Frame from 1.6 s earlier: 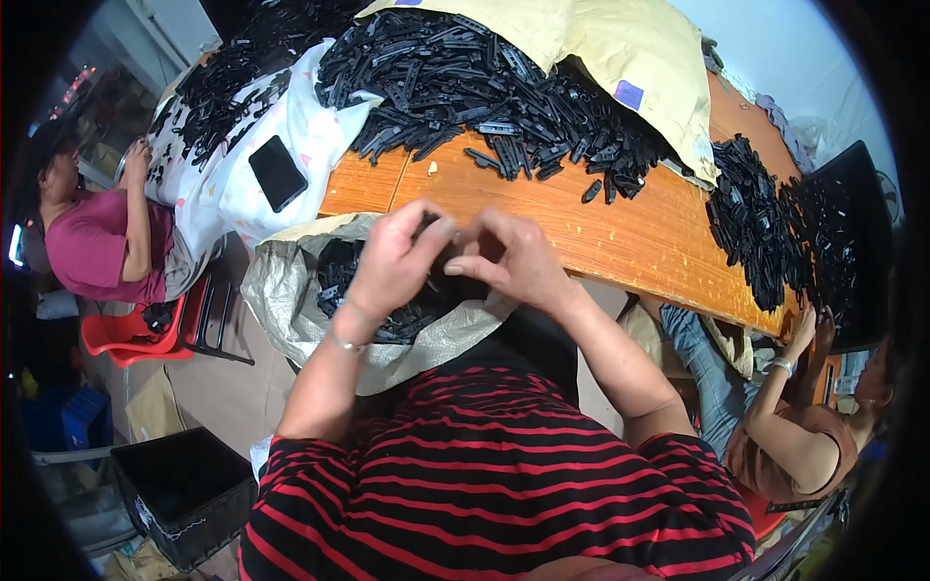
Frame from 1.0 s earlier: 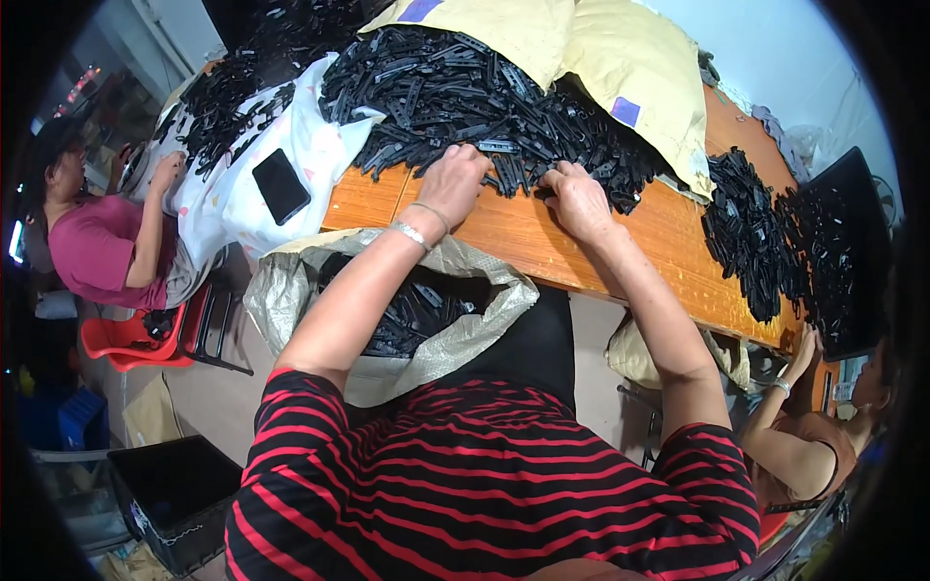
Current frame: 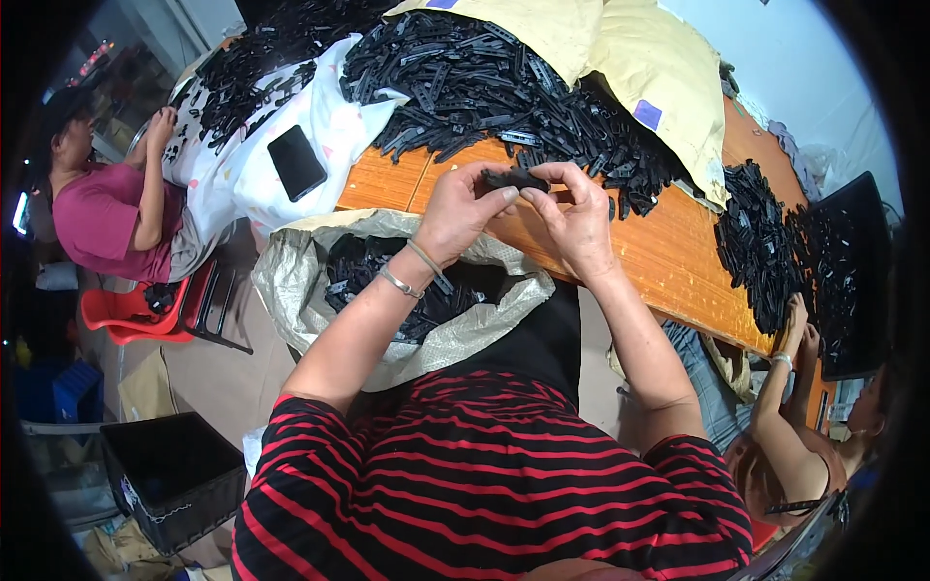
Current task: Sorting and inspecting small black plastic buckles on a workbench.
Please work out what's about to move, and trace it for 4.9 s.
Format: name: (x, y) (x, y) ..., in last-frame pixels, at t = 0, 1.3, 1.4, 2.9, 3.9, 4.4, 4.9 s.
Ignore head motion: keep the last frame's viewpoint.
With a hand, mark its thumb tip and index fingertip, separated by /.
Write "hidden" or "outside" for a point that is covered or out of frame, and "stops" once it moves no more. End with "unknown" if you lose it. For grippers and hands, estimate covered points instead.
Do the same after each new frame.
bunch of black plastic buckles: (514, 180) (472, 213) (466, 216) hidden hidden hidden hidden
bunch of black plastic buckles: hidden hidden hidden (528, 174) (517, 172) (499, 188) hidden
left hand: (513, 198)/(515, 177) (488, 216)/(486, 201) (482, 217)/(481, 206) (531, 182)/(532, 169) (533, 184)/(532, 158) (518, 192)/(519, 178) (406, 245)/(403, 253)
right hand: (527, 192)/(533, 174) (476, 226)/(496, 206) (471, 230)/(493, 211) (564, 185)/(564, 179) (537, 190)/(538, 163) (508, 205)/(522, 186) (498, 233)/(500, 230)

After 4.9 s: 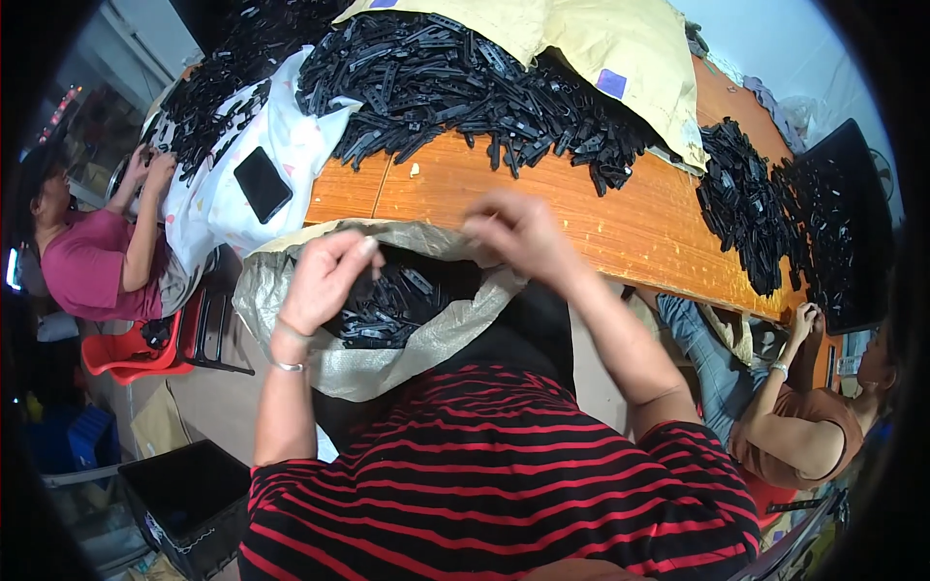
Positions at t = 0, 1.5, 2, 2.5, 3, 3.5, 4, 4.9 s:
bunch of black plastic buckles: hidden (505, 180) (504, 180) (489, 183) (486, 179) (486, 188) (431, 247) hidden
left hand: (374, 252)/(373, 260) (499, 173)/(500, 171) (496, 179)/(504, 168) (488, 185)/(489, 167) (490, 190)/(493, 163) (500, 198)/(498, 175) (447, 240)/(449, 247) (489, 161)/(491, 153)
right hand: (466, 227)/(468, 224) (505, 186)/(512, 169) (510, 185)/(511, 175) (509, 190)/(510, 180) (504, 196)/(512, 183) (501, 195)/(515, 167) (449, 271)/(462, 252) (543, 170)/(545, 163)

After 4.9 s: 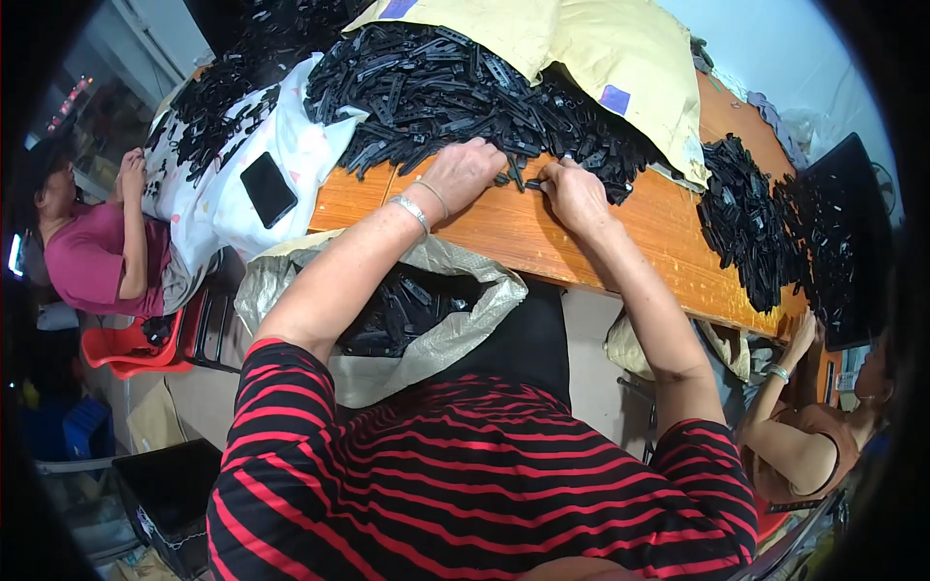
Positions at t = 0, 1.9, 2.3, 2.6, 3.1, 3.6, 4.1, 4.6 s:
bunch of black plastic buckles: (503, 179) (482, 180) (479, 190) (477, 190) hidden hidden hidden hidden
bunch of black plastic buckles: hidden hidden hidden hidden (468, 164) (480, 176) (462, 203) (473, 191)
left hand: (490, 175)/(493, 167) (492, 195)/(493, 166) (485, 199)/(486, 171) (488, 200)/(488, 181) (393, 246)/(397, 238) (465, 171)/(461, 165) (450, 198)/(455, 186) (460, 201)/(461, 188)
right hand: (544, 184)/(546, 178) (504, 195)/(498, 170) (487, 202)/(498, 167) (481, 204)/(492, 182) (542, 191)/(550, 184) (552, 176)/(560, 159) (529, 215)/(535, 203) (481, 199)/(487, 188)

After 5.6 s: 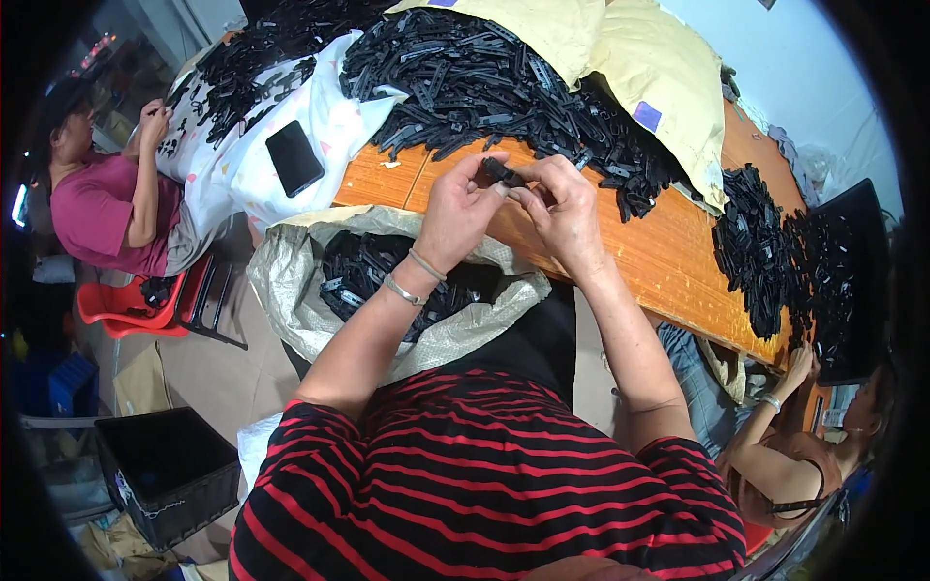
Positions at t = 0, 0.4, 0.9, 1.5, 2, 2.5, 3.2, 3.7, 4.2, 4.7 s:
bunch of black plastic buckles: hidden hidden (554, 175) (546, 181) (539, 181) (534, 170) (529, 175) (527, 196) hidden hidden
left hand: (508, 186)/(509, 163) (515, 200)/(509, 183) (411, 238)/(405, 238) (534, 175)/(544, 167) (526, 174)/(529, 167) (533, 175)/(533, 163) (533, 186)/(535, 163) (538, 210)/(538, 187) (431, 273)/(428, 268) (534, 151)/(537, 149)
right hand: (522, 190)/(524, 174) (504, 208)/(514, 184) (479, 255)/(491, 241) (589, 203)/(601, 183) (571, 211)/(561, 203) (561, 198)/(572, 192) (544, 195)/(557, 188) (534, 216)/(547, 189) (501, 245)/(514, 233) (560, 195)/(576, 185)

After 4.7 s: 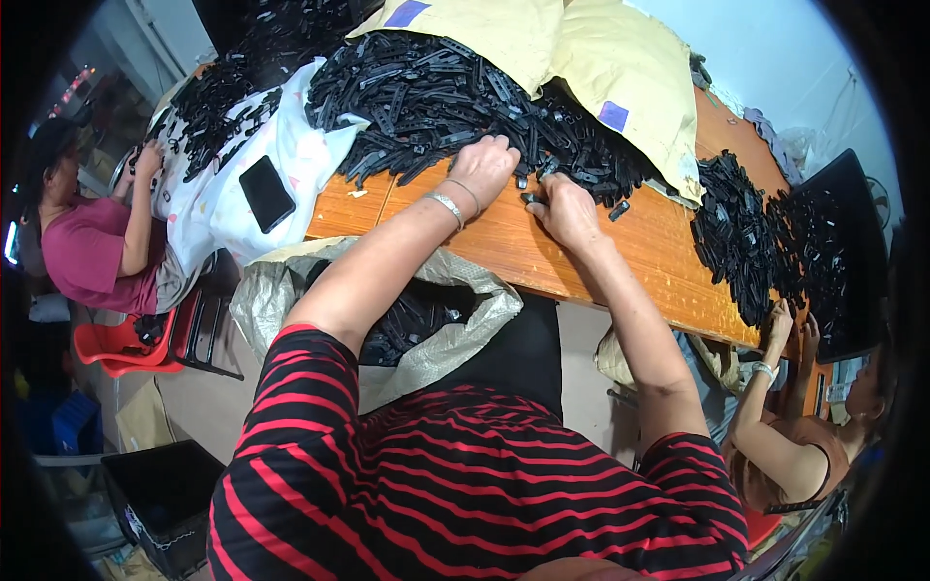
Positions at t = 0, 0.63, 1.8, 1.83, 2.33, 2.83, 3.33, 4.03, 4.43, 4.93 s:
bunch of black plastic buckles: (520, 177) (505, 187) (501, 191) (501, 191) (487, 192) (482, 190) (475, 176) (416, 257) (429, 246) (429, 243)
left hand: (501, 164)/(505, 162) (515, 196)/(502, 172) (503, 201)/(504, 177) (504, 201)/(504, 177) (504, 202)/(494, 167) (499, 199)/(495, 172) (489, 189)/(486, 166) (413, 254)/(420, 235) (424, 248)/(428, 222) (415, 248)/(419, 212)
right hand: (531, 205)/(546, 195) (533, 192)/(537, 175) (507, 207)/(512, 187) (507, 206)/(511, 186) (501, 205)/(503, 188) (499, 203)/(501, 186) (482, 196)/(501, 188) (406, 283)/(435, 257) (427, 263)/(442, 230) (437, 253)/(439, 224)

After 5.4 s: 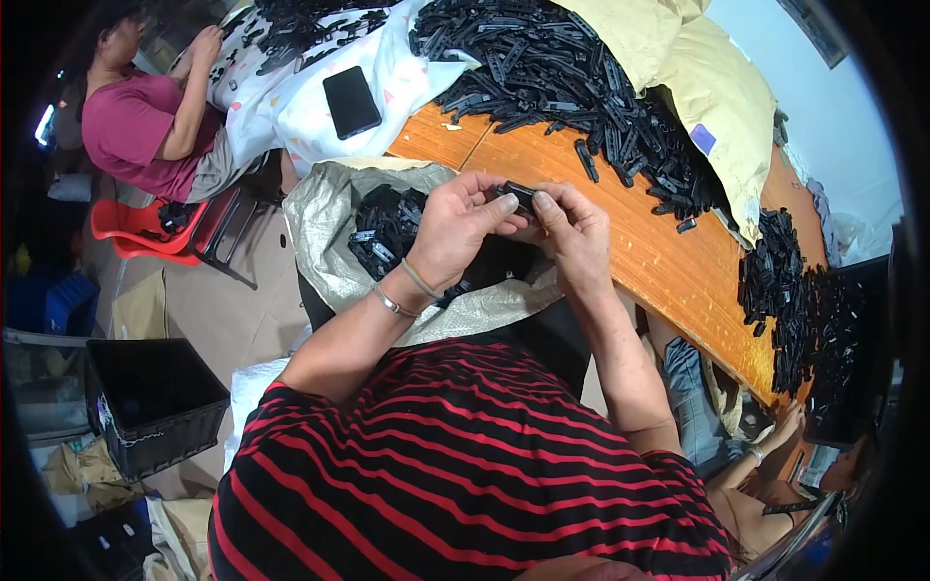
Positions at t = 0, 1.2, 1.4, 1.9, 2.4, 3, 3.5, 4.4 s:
bunch of black plastic buckles: (586, 160) (586, 160) (586, 166) (590, 158) (601, 176) (593, 168) (591, 167) hidden
left hand: (511, 197)/(511, 185) (530, 175)/(543, 161) (577, 162)/(588, 156) (586, 178)/(581, 156) (595, 180)/(596, 156) (592, 183)/(594, 157) (601, 191)/(603, 156) (540, 166)/(543, 160)
right hand: (533, 196)/(525, 193) (626, 186)/(632, 182) (613, 176)/(622, 170) (609, 185)/(619, 189) (604, 185)/(612, 186) (597, 187)/(606, 178) (590, 188)/(607, 179) (626, 187)/(630, 183)

